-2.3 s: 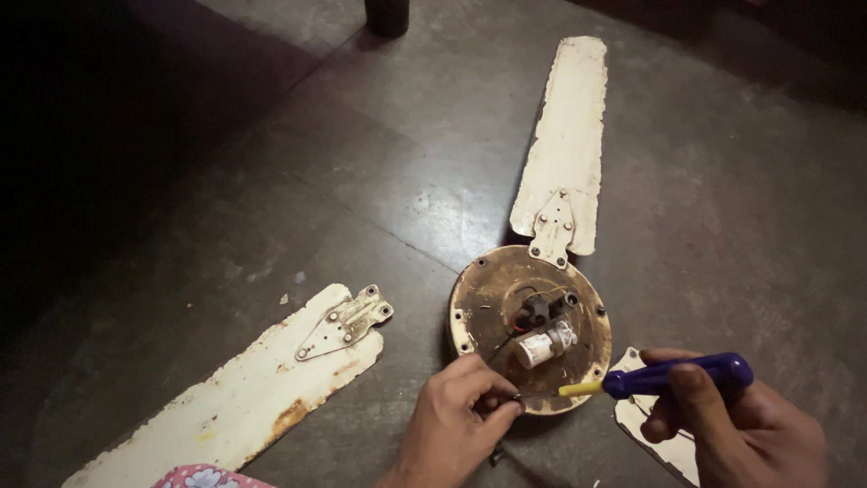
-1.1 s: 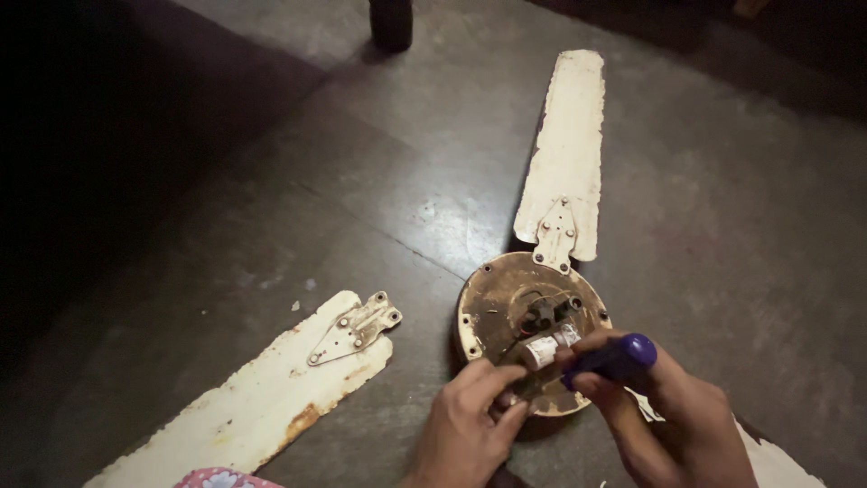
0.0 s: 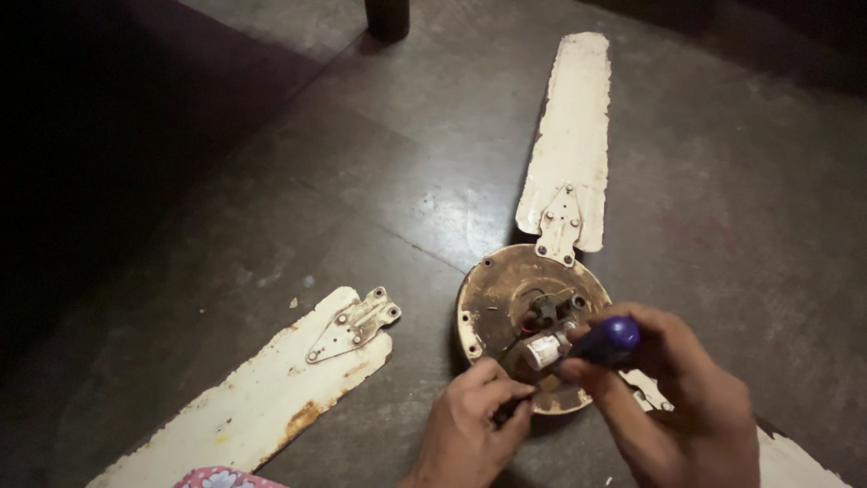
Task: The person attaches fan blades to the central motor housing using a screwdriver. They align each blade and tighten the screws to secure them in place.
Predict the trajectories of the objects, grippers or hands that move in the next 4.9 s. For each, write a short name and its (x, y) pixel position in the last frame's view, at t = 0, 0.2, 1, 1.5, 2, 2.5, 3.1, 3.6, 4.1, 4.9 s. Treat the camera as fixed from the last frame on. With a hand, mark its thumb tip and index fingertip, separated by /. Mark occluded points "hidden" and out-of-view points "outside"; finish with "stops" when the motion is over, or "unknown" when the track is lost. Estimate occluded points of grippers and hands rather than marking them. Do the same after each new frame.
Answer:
blue-handled screwdriver: (592, 350) (597, 348) (598, 349) (592, 346) (599, 345) (607, 345) (598, 372) (589, 357) stops
right hand: (580, 370)/(600, 322) (574, 364)/(610, 321) (569, 364)/(613, 322) (577, 371)/(600, 315) (584, 366)/(600, 280) (577, 358)/(595, 321) (563, 377)/(591, 336) (571, 377)/(577, 331) (555, 380)/(579, 335) (563, 382)/(574, 341)

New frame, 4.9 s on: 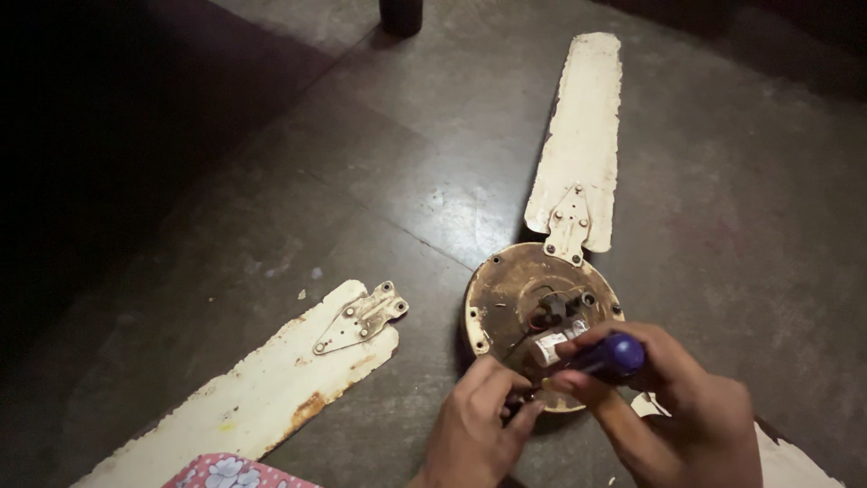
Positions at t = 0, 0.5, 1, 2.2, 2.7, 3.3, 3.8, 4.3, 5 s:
blue-handled screwdriver: (597, 362) (608, 359) (614, 366) (630, 365) (605, 364) (562, 361) (593, 354) (601, 350) (634, 340)
right hand: (572, 383)/(584, 342) (593, 374)/(592, 343) (586, 370)/(602, 342) (632, 387)/(635, 350) (586, 398)/(602, 325) (534, 393)/(545, 349) (551, 378)/(571, 336) (571, 373)/(569, 319) (609, 368)/(611, 331)

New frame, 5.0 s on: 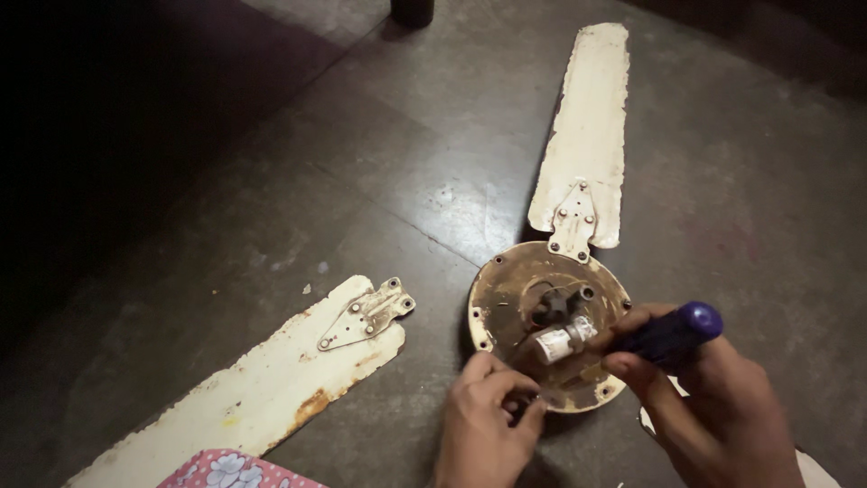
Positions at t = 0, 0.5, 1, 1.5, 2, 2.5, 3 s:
blue-handled screwdriver: (648, 342) (648, 336) (651, 334) (626, 343) (615, 343) (611, 351) (600, 358)
right hand: (621, 370)/(623, 332) (626, 354)/(623, 325) (645, 353)/(646, 327) (614, 370)/(610, 335) (603, 376)/(609, 331) (597, 379)/(611, 340) (588, 392)/(596, 348)

